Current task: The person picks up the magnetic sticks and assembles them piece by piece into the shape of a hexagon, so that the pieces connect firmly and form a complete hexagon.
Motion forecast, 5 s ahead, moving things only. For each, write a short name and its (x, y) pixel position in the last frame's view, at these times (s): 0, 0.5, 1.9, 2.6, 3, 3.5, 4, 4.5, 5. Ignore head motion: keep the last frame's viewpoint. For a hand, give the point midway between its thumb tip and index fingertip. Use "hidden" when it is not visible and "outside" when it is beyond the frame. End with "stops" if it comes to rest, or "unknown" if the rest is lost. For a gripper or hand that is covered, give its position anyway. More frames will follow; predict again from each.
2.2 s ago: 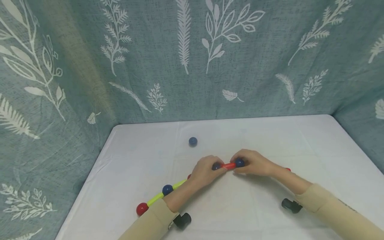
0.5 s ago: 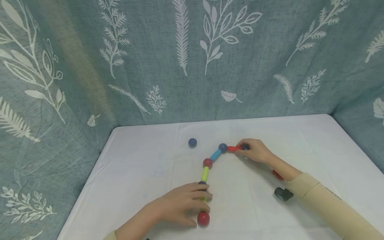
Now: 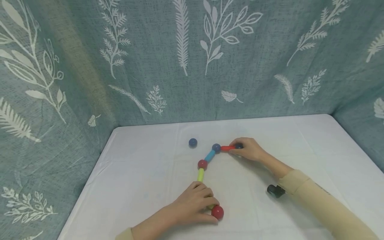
magnetic stick and ball assembly: (203, 166) (197, 170) (196, 180) (197, 181) (197, 181) (197, 182) (195, 184) (195, 187) (192, 191)
red magnetic stick: (284, 170) (284, 170) (284, 170) (284, 170) (282, 170) (263, 162) (235, 153) (227, 153) (220, 154)
left hand: (210, 211) (215, 203) (226, 195) (212, 149) (212, 149) (212, 150) (211, 151) (208, 152) (206, 153)
right hand: (221, 148) (212, 148) (208, 151) (246, 154) (268, 166) (251, 162) (224, 153) (217, 153) (214, 154)

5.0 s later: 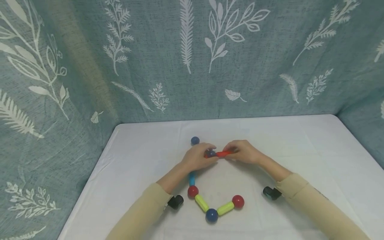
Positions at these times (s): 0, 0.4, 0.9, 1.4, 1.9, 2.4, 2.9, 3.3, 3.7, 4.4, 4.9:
magnetic stick and ball assembly: (194, 189) (190, 193) (188, 196) (187, 196) (188, 196) (188, 195) (191, 196) (191, 196) (190, 196) (191, 196) (195, 192)
red magnetic stick: (223, 154) (217, 154) (210, 155) (210, 155) (211, 156) stops
red magnetic stick: (293, 177) (293, 177) (293, 177) (293, 177) hidden hidden hidden (291, 178) (274, 173) (237, 156) (242, 161)
blue magnetic ball: (195, 141) (195, 141) (195, 141) (201, 141) (223, 150) stops
left hand: (208, 153) (205, 155) (199, 155) (199, 155) (201, 156) (206, 154) (214, 152) (213, 152) (213, 152) (214, 152) (222, 173)
right hand: (216, 154) (209, 152) (194, 138) (193, 141) (213, 150) (214, 152) (223, 151) (268, 173) (259, 171) (226, 157) (215, 154)

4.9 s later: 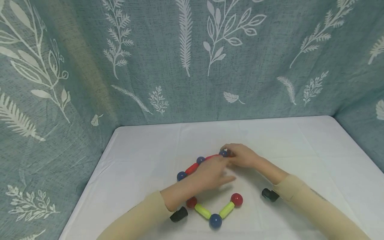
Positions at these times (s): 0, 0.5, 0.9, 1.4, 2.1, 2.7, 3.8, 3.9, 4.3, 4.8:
magnetic stick and ball assembly: (195, 193) (210, 171) (214, 167) (218, 167) (219, 167) (221, 168) (223, 166) stops
red magnetic stick: (212, 157) (232, 150) (235, 151) (234, 158) (233, 157) (235, 152) (238, 154) stops
red magnetic stick: (241, 162) (246, 166) (245, 168) (238, 177) (238, 176) (240, 173) (244, 173) stops
blue magnetic ball: (224, 153) (243, 154) hidden hidden hidden hidden hidden hidden hidden hidden
left hand: (222, 174) (217, 196) (218, 189) (221, 184) (199, 144) (202, 146) (201, 178) (202, 173) (198, 157) (198, 156)
right hand: (214, 155) (230, 153) (234, 166) (228, 176) (218, 152) (224, 150) (230, 180) (229, 174) (231, 155) (232, 155)

